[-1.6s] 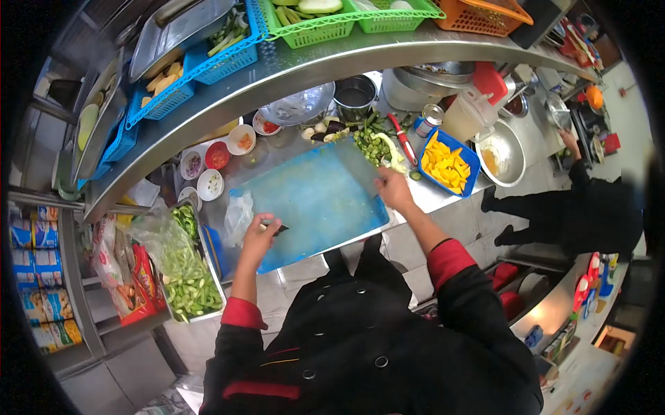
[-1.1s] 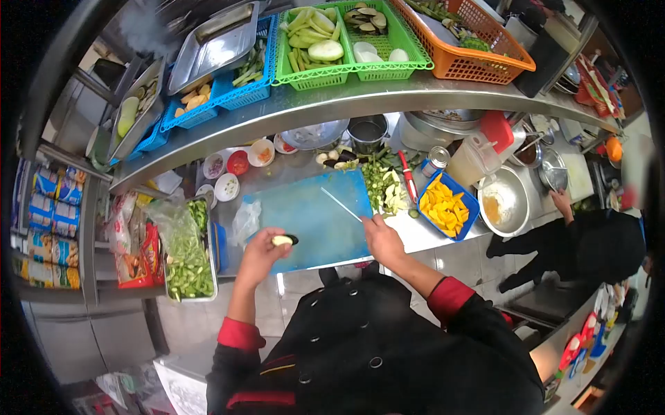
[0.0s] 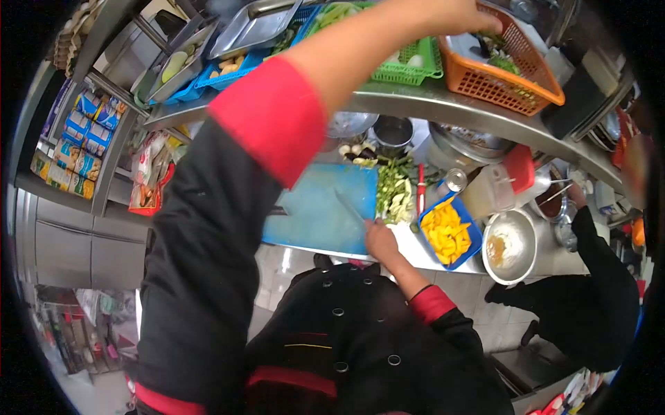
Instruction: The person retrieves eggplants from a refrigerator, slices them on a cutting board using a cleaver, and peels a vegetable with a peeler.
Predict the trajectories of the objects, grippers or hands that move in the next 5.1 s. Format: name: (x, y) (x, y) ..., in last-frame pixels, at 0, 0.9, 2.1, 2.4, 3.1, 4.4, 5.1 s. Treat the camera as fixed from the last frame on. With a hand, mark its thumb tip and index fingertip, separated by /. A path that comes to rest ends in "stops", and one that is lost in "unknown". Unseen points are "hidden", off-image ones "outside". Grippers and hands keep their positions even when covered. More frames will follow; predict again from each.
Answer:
steel cleaver: (351, 210) (338, 230) (320, 227) (317, 226) (290, 217) (279, 209) (314, 212)
long purple eggplant piece: (276, 211) (290, 209) (298, 211) (297, 211) (290, 213) (273, 216) (313, 213)
left hand: (486, 18)/outside (283, 211)/(287, 200) (289, 214)/(297, 204) (285, 213)/(293, 204) (277, 220)/(279, 209) (278, 217)/(274, 204) (304, 214)/(309, 205)
right hand: (370, 231)/(368, 223) (344, 243)/(354, 225) (323, 241)/(338, 224) (320, 239)/(333, 221) (295, 232)/(304, 211) (293, 238)/(289, 211) (332, 241)/(330, 222)

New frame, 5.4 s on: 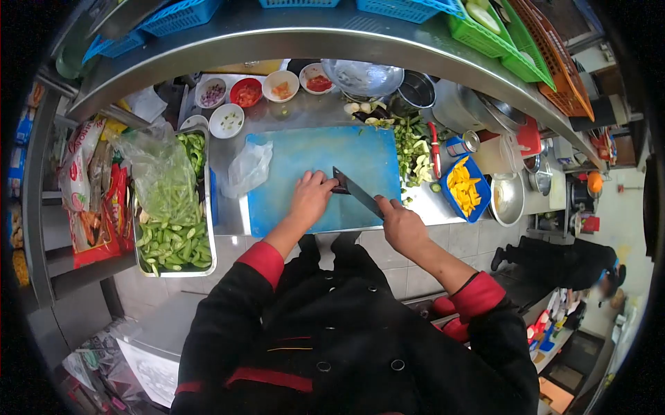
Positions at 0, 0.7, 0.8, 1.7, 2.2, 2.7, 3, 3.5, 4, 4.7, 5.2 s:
steel cleaver: (361, 195) (337, 185) (333, 178) (325, 181) (327, 187) (328, 194) (314, 189) (325, 202) (321, 191) (370, 163) (367, 164)
long purple eggplant piece: (338, 188) (329, 189) (329, 189) (318, 191) (311, 194) (308, 196) (306, 197) (306, 204) (305, 203) hidden hidden
left hand: (329, 191)/(336, 181) (319, 191)/(328, 182) (318, 191)/(327, 182) (312, 195)/(316, 184) (304, 198)/(309, 188) (306, 198)/(305, 191) (307, 200)/(306, 193) (302, 206)/(303, 199) (301, 206)/(301, 195) (266, 110)/(265, 105) (292, 122)/(289, 115)
right hand: (389, 217)/(380, 197) (367, 207)/(359, 191) (362, 200)/(354, 186) (354, 202)/(347, 189) (358, 209)/(349, 194) (360, 215)/(351, 201) (343, 211)/(339, 198) (352, 220)/(349, 207) (351, 214)/(349, 202) (377, 201)/(374, 185) (389, 193)/(390, 177)

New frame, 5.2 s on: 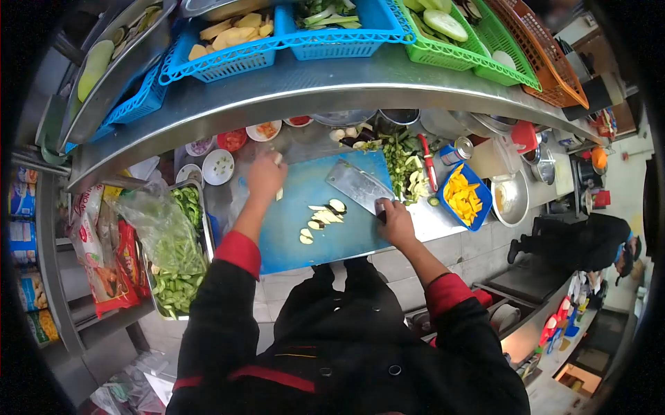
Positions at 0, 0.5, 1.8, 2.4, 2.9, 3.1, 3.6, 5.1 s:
steel cleaver: (361, 189) (388, 196) (368, 187) stops
large handful of eggplant slices: (326, 214) (326, 212) (266, 258) (278, 269) (309, 288) (351, 276) (591, 52) hidden
small handful of eggplant slices: hidden hidden (303, 234) (303, 226) (342, 238) (359, 243) (476, 250) hidden
left hand: (278, 162)/(274, 155) (320, 206)/(321, 196) (266, 240)/(267, 240) (274, 249)/(273, 248) (291, 260)/(290, 260) (329, 235)/(321, 233) (578, 35)/(567, 30) (368, 328)/(346, 301)
right hand: (384, 217)/(383, 201) (399, 224)/(403, 214) (301, 221)/(289, 207) (311, 241)/(300, 230) (321, 240)/(316, 236) (354, 242)/(349, 241) (475, 227)/(471, 239) (623, 128)/(620, 112)

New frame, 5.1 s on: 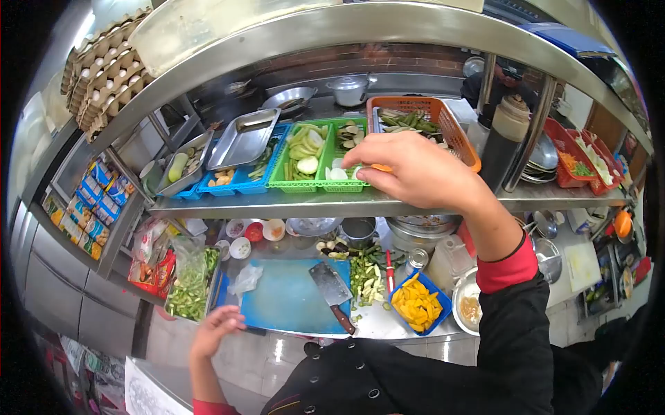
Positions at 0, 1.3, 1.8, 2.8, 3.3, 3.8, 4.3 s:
empty clear plastic bag: (245, 280) (238, 290) (204, 351) outside hidden hidden hidden
left hand: (236, 322)/(237, 308) (224, 371)/(225, 364) (201, 357)/(198, 349) outside outside outside (108, 353)/(109, 355)
right hand: (366, 167)/(353, 157) (244, 294)/(244, 282) (205, 349)/(197, 343) (235, 337)/(237, 337) (199, 337)/(198, 330) (132, 328)/(131, 325) (151, 291)/(153, 290)

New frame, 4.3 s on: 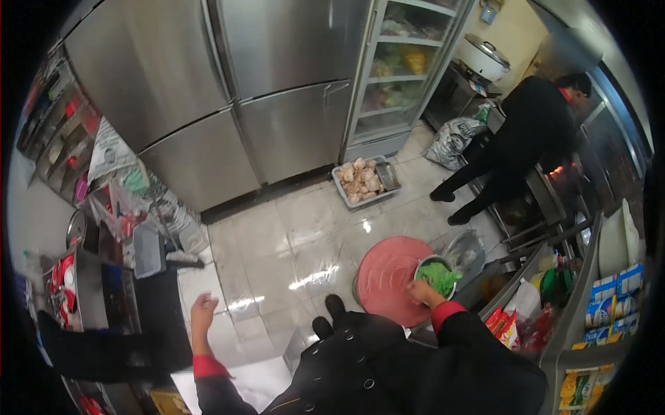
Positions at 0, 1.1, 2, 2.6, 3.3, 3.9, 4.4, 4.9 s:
glass refrigerator door: (400, 71) (405, 35) (493, 69) (495, 99) (495, 95) (492, 94) (490, 88) (491, 84)
left hand: (217, 300)/(210, 293) (276, 179)/(276, 180) (361, 102)/(360, 103) (425, 30)/(426, 31) (402, 7)/(401, 2) (401, 18)/(400, 16) (403, 18)/(400, 17) (394, 26)/(394, 25)
right hand: (407, 291)/(409, 290) (373, 31)/(385, 26) (413, 124)/(421, 128) (456, 158)/(460, 160) (458, 161)/(460, 163) (459, 162)/(461, 167) (460, 158)/(463, 160) (461, 155)/(464, 158)

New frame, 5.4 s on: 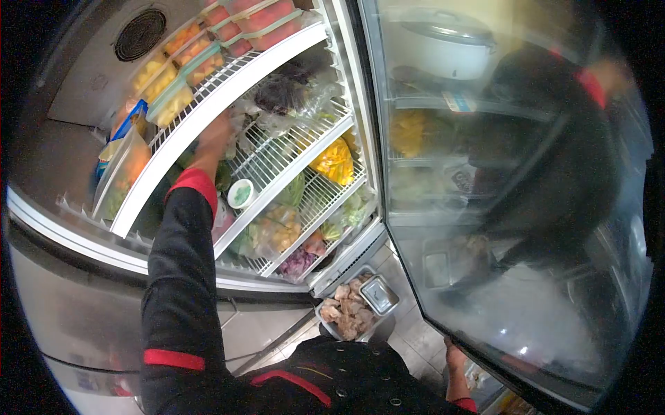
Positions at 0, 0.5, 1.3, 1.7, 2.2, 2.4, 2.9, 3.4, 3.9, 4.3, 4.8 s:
glass refrigerator door: (509, 197) (498, 193) (502, 199) (515, 163) stops
long pale peeled vegetable: hidden hidden hidden (239, 139) (271, 306) (261, 359) (263, 372) (265, 382) (266, 389) (260, 388) outside
clear bag of purple eggplants: (291, 95) (291, 95) (291, 95) (291, 95) (291, 95) (291, 95) (283, 113) (284, 114) (287, 114) (291, 117) (291, 105)
left hand: (229, 114)/(227, 101) (238, 132)/(236, 129) (235, 124)/(235, 113) (206, 115)/(219, 116) (267, 290)/(270, 281) (269, 348)/(267, 346) (274, 392)/(276, 400) (267, 384)/(270, 393) (266, 373)/(268, 379) (257, 368)/(257, 374) outside
right hand: (444, 337)/(452, 332) (446, 336)/(453, 332) (444, 338)/(451, 334) (433, 339)/(444, 329) (342, 228)/(343, 217) (305, 121)/(307, 104) (256, 139)/(251, 129) (309, 121)/(314, 115) (318, 126)/(330, 112) (285, 129)/(297, 124) (288, 122)/(292, 118)

